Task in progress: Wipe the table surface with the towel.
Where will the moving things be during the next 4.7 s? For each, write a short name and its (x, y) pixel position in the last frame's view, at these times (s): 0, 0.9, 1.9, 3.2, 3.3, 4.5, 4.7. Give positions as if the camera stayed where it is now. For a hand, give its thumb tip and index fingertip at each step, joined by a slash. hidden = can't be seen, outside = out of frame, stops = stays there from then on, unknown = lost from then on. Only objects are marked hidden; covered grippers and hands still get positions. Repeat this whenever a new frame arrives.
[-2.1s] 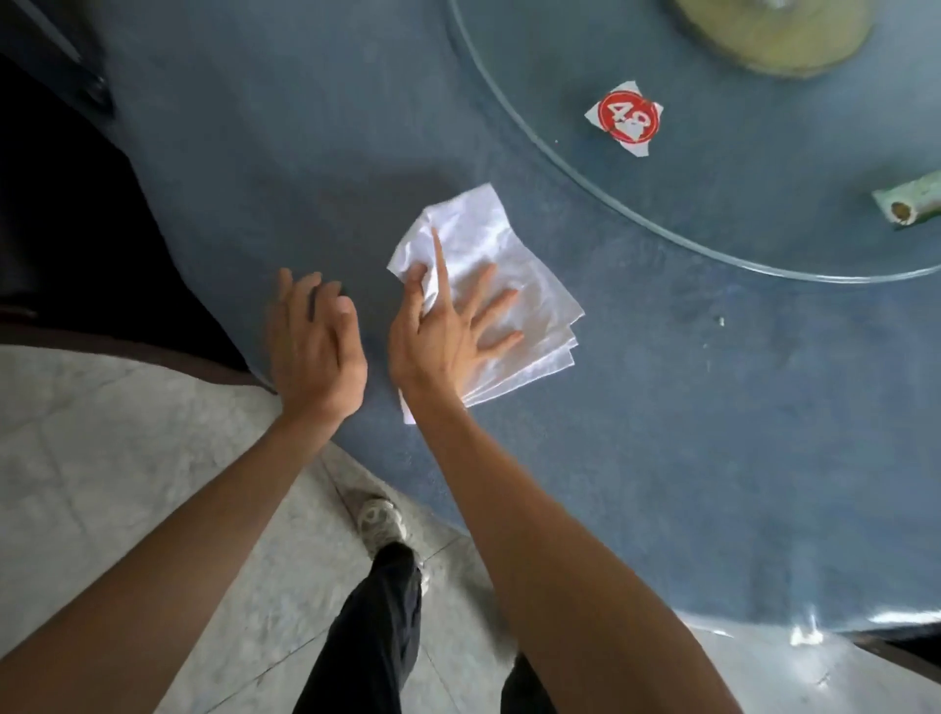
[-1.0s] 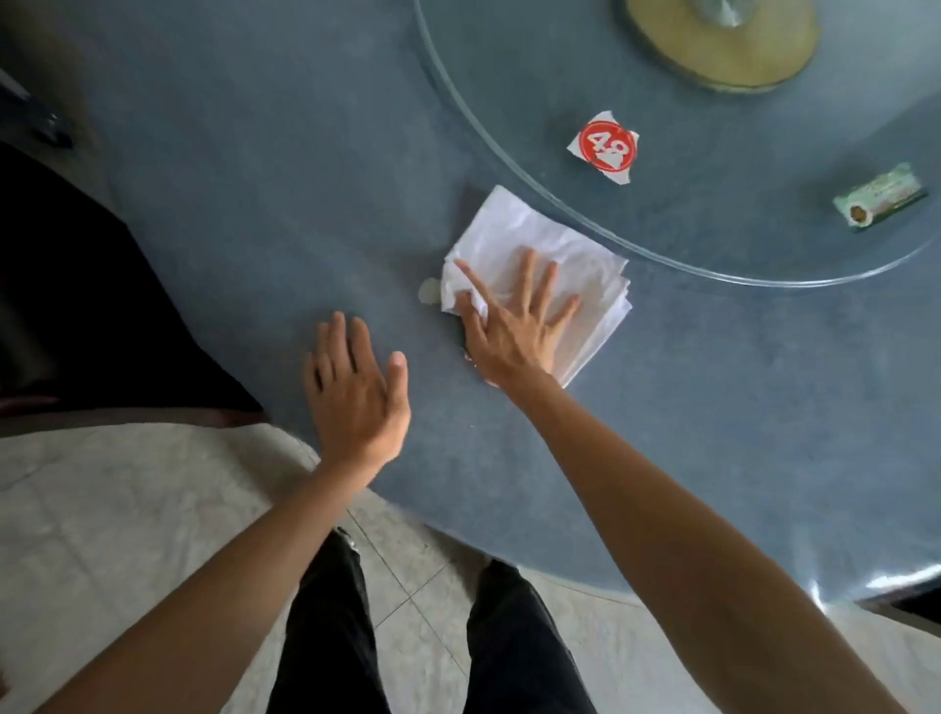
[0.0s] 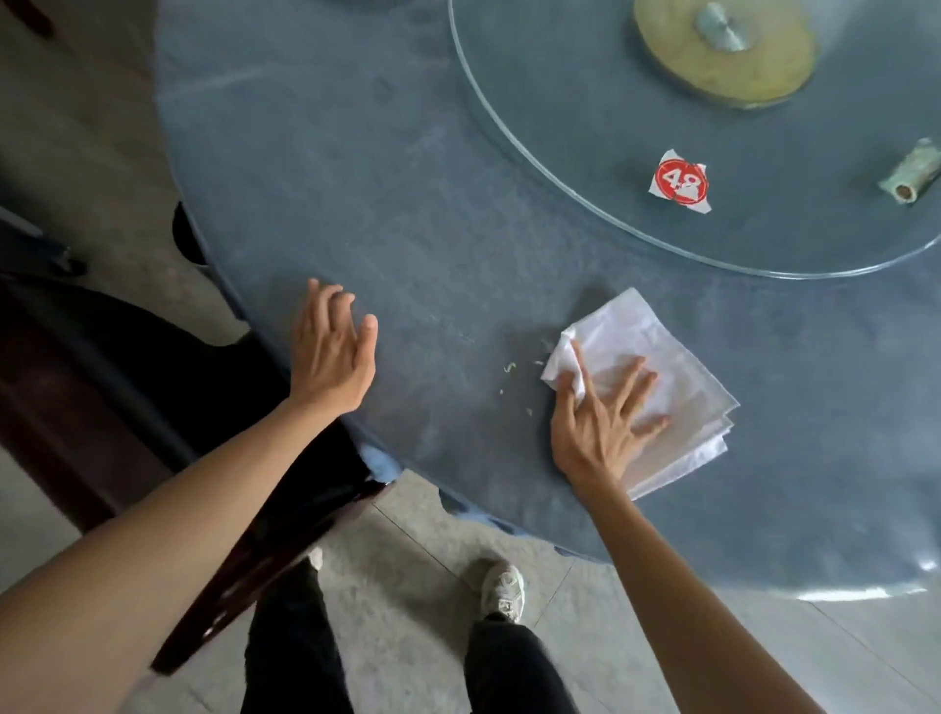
white towel: (643, 390) (488, 325) (314, 99) outside outside outside (624, 2)
left hand: (365, 316)/(344, 303) (268, 205)/(268, 191) (236, 58)/(261, 56) (244, 18)/outside outside outside outside
right hand: (575, 373)/(583, 342) (479, 312)/(525, 314) (316, 85)/(336, 104) outside outside outside outside

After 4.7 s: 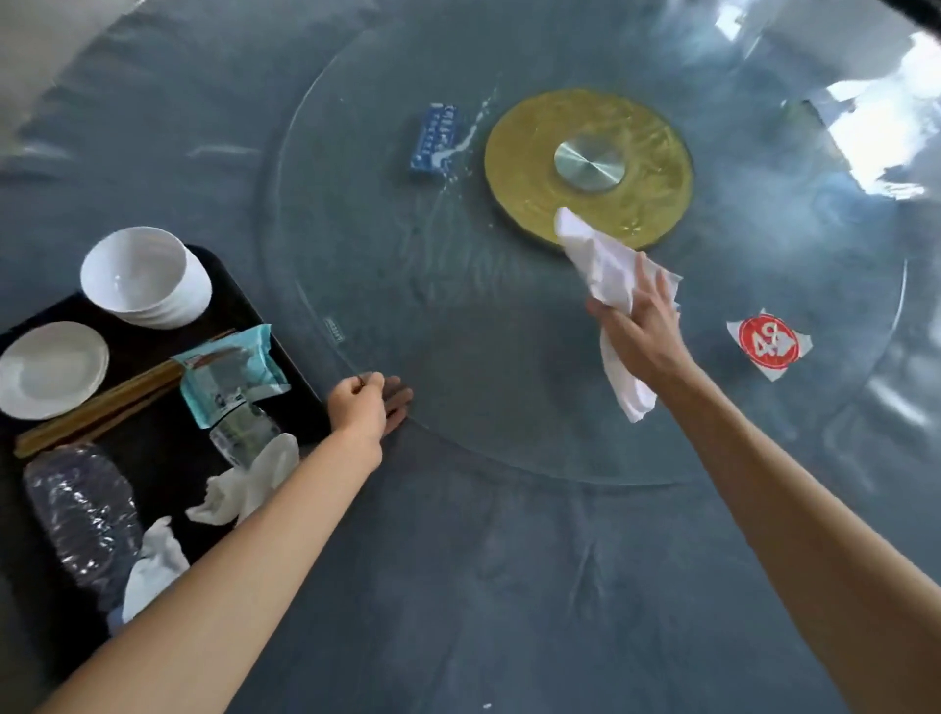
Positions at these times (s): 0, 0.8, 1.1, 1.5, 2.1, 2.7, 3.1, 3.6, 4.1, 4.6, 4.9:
white towel: (617, 294) (699, 324) (693, 282) (662, 294) (644, 306) (728, 320) (565, 465) (631, 265) (555, 409) (608, 204) (514, 289)
left hand: (374, 380)/(378, 378) (446, 428)/(450, 428) (397, 398)/(388, 383) (434, 399)/(364, 375) (476, 379)/(450, 331) (469, 378)/(460, 332) (460, 373)/(451, 326) (467, 378)/(458, 331) (464, 380)/(450, 335) (422, 334)/(401, 305) (398, 323)/(372, 292)
right hand: (594, 300)/(593, 272) (730, 345)/(705, 346) (653, 305)/(671, 273) (625, 294)/(668, 265) (618, 302)/(625, 274) (712, 341)/(704, 318) (604, 496)/(551, 479) (627, 280)/(610, 252) (596, 427)/(557, 401) (569, 209)/(579, 171) (494, 315)/(486, 274)

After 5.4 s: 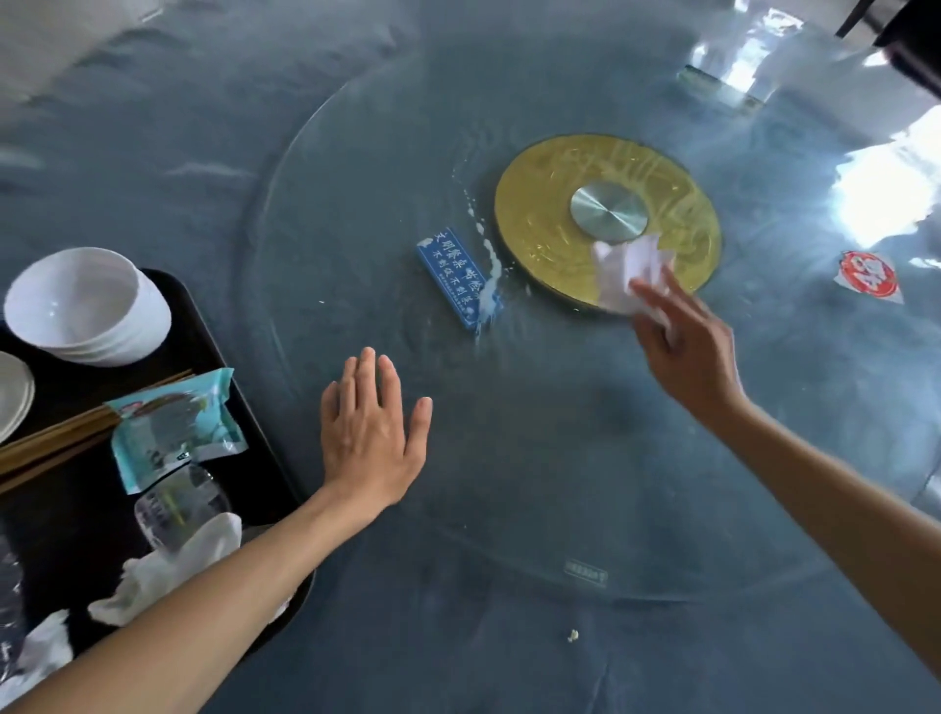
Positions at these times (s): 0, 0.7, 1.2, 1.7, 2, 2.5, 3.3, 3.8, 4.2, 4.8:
white towel: (637, 287) (467, 404) (631, 273) (485, 300) (508, 490) (529, 332) (499, 264) (632, 312) (453, 474) (494, 286)
left hand: (415, 402)/(379, 371) (355, 356)/(333, 320) (389, 389)/(349, 349) (368, 352)/(364, 336) (365, 345)/(356, 307) (397, 385)/(390, 352) (381, 373)/(364, 346) (356, 342)/(343, 304) (357, 371)/(371, 355) (404, 381)/(380, 347)
right hand: (641, 319)/(635, 290) (474, 431)/(430, 421) (638, 292)/(618, 266) (485, 317)/(456, 304) (546, 508)/(489, 489) (533, 354)/(498, 332) (491, 275)/(464, 262) (631, 308)/(608, 280) (458, 495)/(407, 489) (487, 297)/(457, 280)

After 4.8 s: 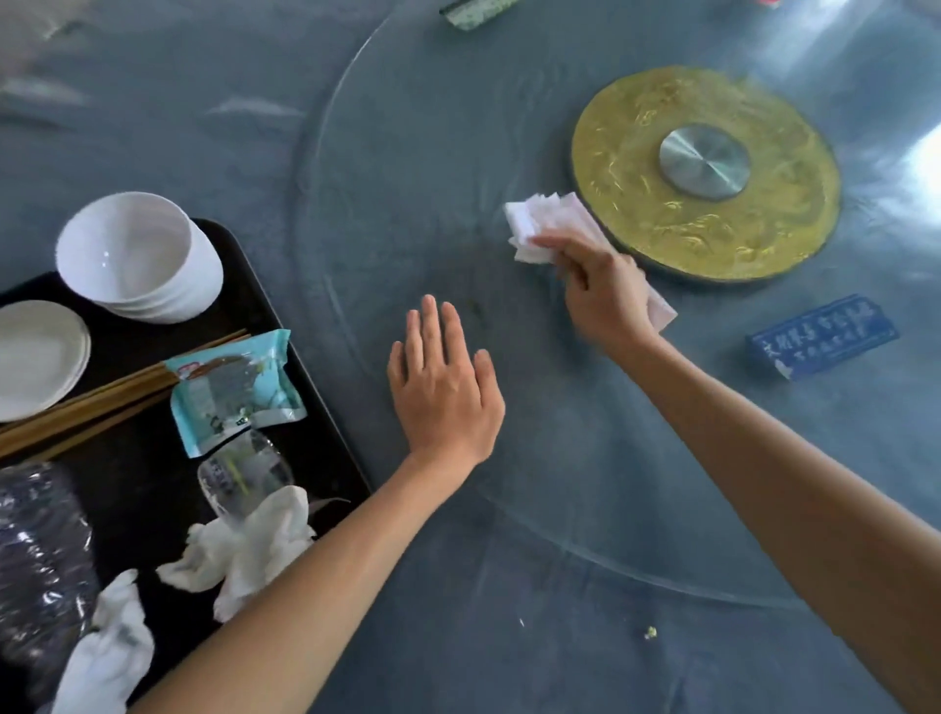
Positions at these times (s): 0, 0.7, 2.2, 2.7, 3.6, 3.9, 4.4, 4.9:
white towel: (578, 246) (615, 210) outside (643, 699) outside outside outside outside
left hand: (475, 350)/(446, 311) (453, 331)/(424, 298) (485, 498)/(449, 432) (476, 683)/(461, 583) outside/(532, 683) outside outside outside
right hand: (569, 258)/(534, 237) (609, 228)/(578, 207) (793, 702)/(786, 649) (624, 691)/(599, 639) outside outside outside outside

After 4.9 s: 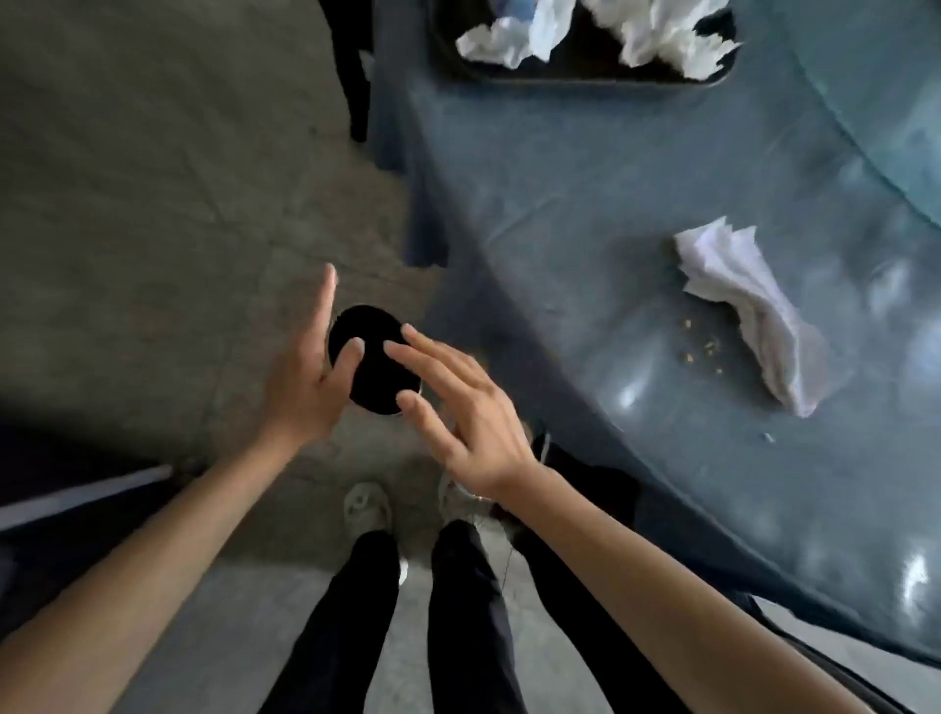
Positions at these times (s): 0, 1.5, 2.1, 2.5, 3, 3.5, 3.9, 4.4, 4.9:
white towel: (757, 306) (757, 306) (731, 294) (679, 336) (759, 329) (650, 427) (710, 306) (479, 465) (445, 404)
small round black trash can: (375, 359) (394, 431) (483, 455) (511, 455) (527, 461) (532, 468) (522, 460) (474, 466) (402, 434)
left hand: (359, 340)/(329, 273) (339, 509)/(321, 455) (453, 524)/(427, 472) (481, 519)/(442, 448) (501, 511)/(460, 441) (515, 510)/(491, 453) (483, 523)/(456, 447) (424, 526)/(413, 467) (366, 485)/(357, 447)
right hand: (406, 393)/(395, 346) (509, 423)/(511, 389) (744, 330)/(744, 285) (676, 372)/(665, 329) (783, 381)/(771, 334) (660, 480)/(641, 436) (720, 348)/(701, 307) (524, 503)/(482, 461) (469, 426)/(457, 402)

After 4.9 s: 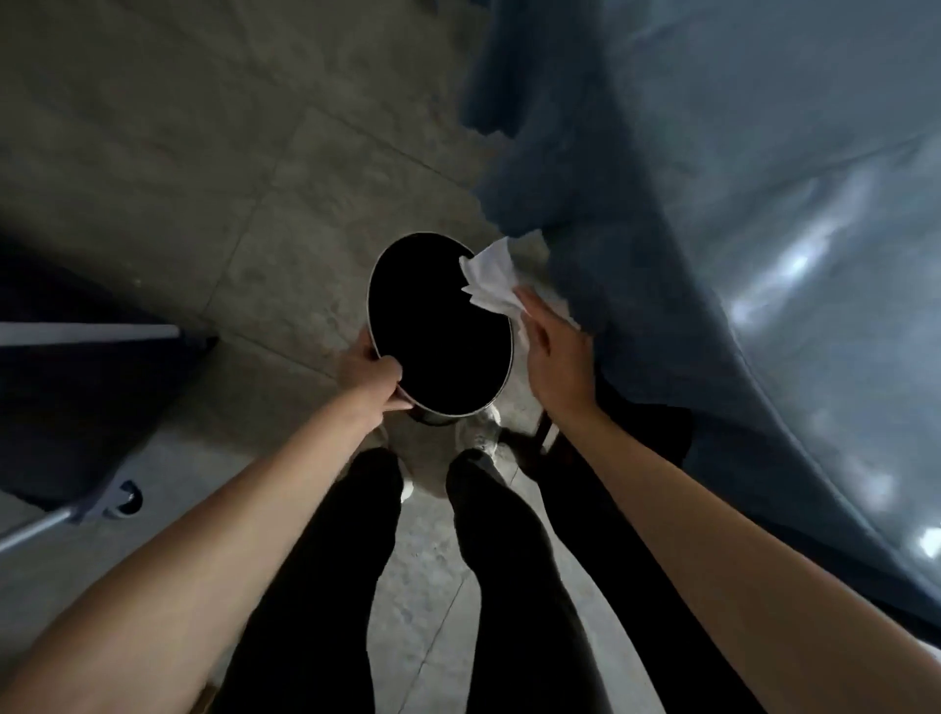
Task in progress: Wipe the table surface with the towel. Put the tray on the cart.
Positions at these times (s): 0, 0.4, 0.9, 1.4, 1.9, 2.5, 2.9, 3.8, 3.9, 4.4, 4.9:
white towel: (503, 289) (445, 287) (430, 295) (397, 294) outside hidden hidden hidden hidden hidden hidden
left hand: (393, 368)/(388, 326) (403, 337)/(403, 308) (394, 353)/(386, 317) (391, 340)/(355, 268) (73, 335)/(60, 202) unknown
right hand: (526, 319)/(517, 289) (471, 304)/(462, 286) (457, 302)/(447, 289) (443, 318)/(423, 290) (254, 338)/(157, 278) unknown

